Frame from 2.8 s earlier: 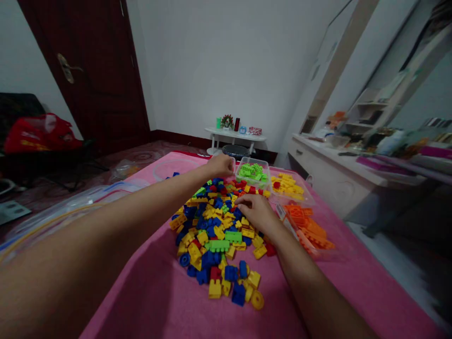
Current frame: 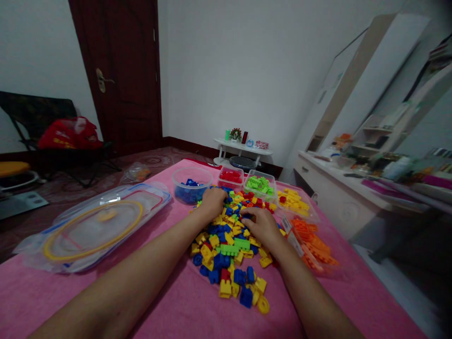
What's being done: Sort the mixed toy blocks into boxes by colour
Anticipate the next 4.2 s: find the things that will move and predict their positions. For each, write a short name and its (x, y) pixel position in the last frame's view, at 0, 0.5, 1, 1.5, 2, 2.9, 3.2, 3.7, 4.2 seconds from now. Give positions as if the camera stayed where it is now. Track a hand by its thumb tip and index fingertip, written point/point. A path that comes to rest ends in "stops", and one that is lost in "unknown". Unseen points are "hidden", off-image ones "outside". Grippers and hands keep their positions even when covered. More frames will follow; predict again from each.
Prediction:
small green block: hidden hidden hidden (252, 212) (255, 206) (261, 193) hidden hidden hidden
left hand: (223, 202)/(228, 198) (244, 196)/(245, 198) (243, 188)/(245, 191) (222, 185)/(223, 183) (237, 191)/(238, 194) (237, 180)/(236, 186) (204, 170)/(205, 170) (212, 210)/(214, 203) (212, 202)/(216, 200)
right hand: (245, 219)/(239, 212) (252, 199)/(251, 193) (254, 196)/(254, 191) (247, 214)/(247, 211) (247, 210)/(241, 204) (252, 194)/(254, 188) (250, 198)/(249, 194) (256, 226)/(254, 222) (252, 221)/(250, 216)

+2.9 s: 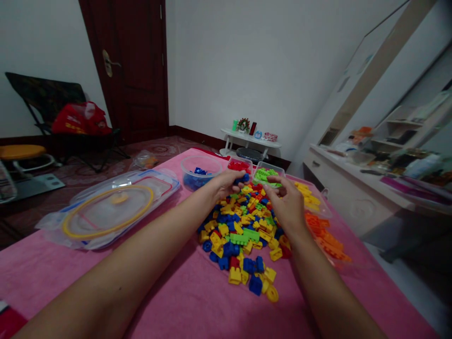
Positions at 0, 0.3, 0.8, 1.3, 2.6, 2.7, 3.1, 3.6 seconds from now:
bunch of yellow blocks: hidden hidden hidden hidden (262, 187) (262, 188) (294, 177) (307, 176)
left hand: (248, 171)/(247, 177) (214, 159)/(214, 159) (221, 200)/(223, 192) (221, 192)/(226, 189) (258, 187)/(257, 183) (259, 187)/(258, 183) (265, 206)/(263, 192) (264, 217)/(259, 203)
right hand: (265, 185)/(266, 179) (262, 189)/(260, 185) (265, 218)/(263, 214) (261, 212)/(259, 208) (257, 194)/(260, 184) (258, 193)/(258, 185) (286, 181)/(288, 181) (308, 181)/(310, 177)

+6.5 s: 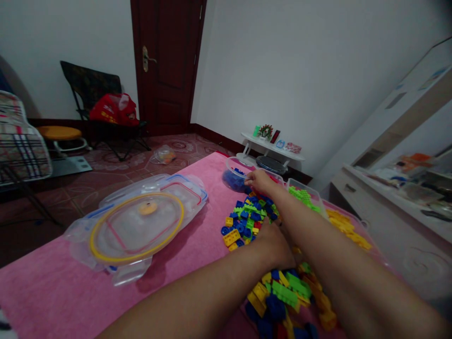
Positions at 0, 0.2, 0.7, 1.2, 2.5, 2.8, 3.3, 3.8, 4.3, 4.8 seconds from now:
bunch of green blocks: hidden hidden hidden hidden hidden hidden hidden (300, 241) (298, 244) (311, 211)
left hand: (310, 258)/(309, 232) (312, 259)/(303, 232) (312, 259)/(301, 233) (304, 250)/(297, 245) (252, 218)/(254, 211) (271, 217)/(270, 210) (282, 226)/(275, 228) (309, 234)/(290, 232) (318, 233)/(301, 227) (296, 216)/(287, 219)
right hand: (246, 184)/(246, 186) (245, 191)/(247, 193) (256, 195)/(252, 187) outside/(272, 310) (268, 263)/(266, 255) (278, 252)/(276, 252) (317, 260)/(313, 255) (310, 255)/(310, 254) (297, 245)/(288, 230) (310, 214)/(314, 213)

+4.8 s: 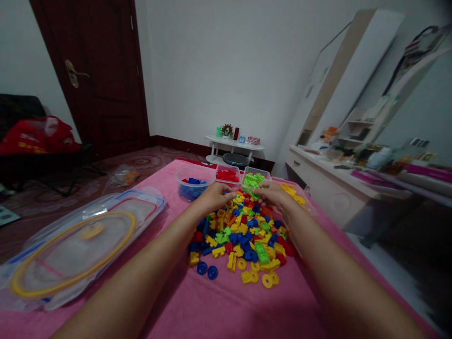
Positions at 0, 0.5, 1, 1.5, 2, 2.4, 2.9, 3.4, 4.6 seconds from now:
small green block: hidden hidden hidden (234, 190) (242, 183) (250, 177) hidden hidden hidden
left hand: (237, 194)/(235, 200) (228, 204)/(229, 204) (222, 209)/(224, 207) (224, 210)/(223, 209) (223, 214)/(224, 210) (223, 215)/(224, 210) (217, 233)/(227, 216) (223, 216)/(224, 214) (246, 201)/(243, 201)
right hand: (252, 190)/(255, 188) (252, 196)/(252, 193) (243, 200)/(247, 201) (232, 196)/(233, 186) (240, 193)/(242, 189) (251, 180)/(252, 177) (235, 210)/(227, 205) (242, 210)/(239, 207) (243, 193)/(242, 193)

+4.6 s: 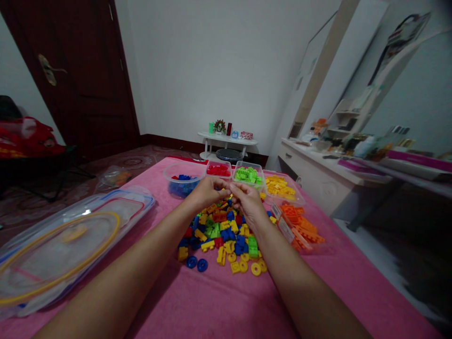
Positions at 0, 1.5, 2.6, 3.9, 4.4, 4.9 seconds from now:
small yellow blocks: hidden hidden hidden (233, 208) (237, 202) (240, 200)
left hand: (234, 193)/(232, 194) (208, 171)/(211, 170) (200, 159)/(203, 158) (217, 208)/(219, 205) (235, 195)/(228, 203) (239, 193)/(227, 206)

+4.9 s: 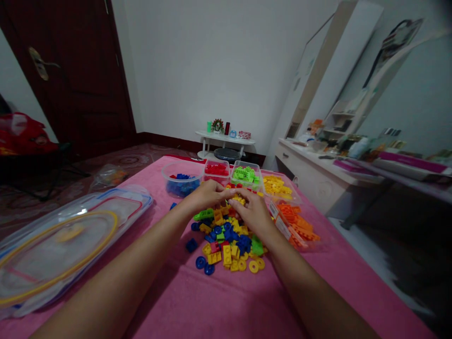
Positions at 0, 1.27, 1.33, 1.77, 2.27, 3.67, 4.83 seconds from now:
long green block: (204, 215) (215, 185) (215, 185) (229, 186) hidden hidden hidden
left hand: (237, 193)/(226, 205) (219, 182)/(218, 181) (220, 183)/(218, 178) (225, 189)/(228, 177) (217, 188)/(222, 185) (236, 204)/(237, 199) (242, 231)/(244, 227)
right hand: (231, 201)/(228, 193) (224, 188)/(225, 179) (220, 190)/(220, 181) (222, 189)/(224, 192) (254, 158)/(259, 159) (249, 206)/(238, 200) (259, 200)/(258, 198)

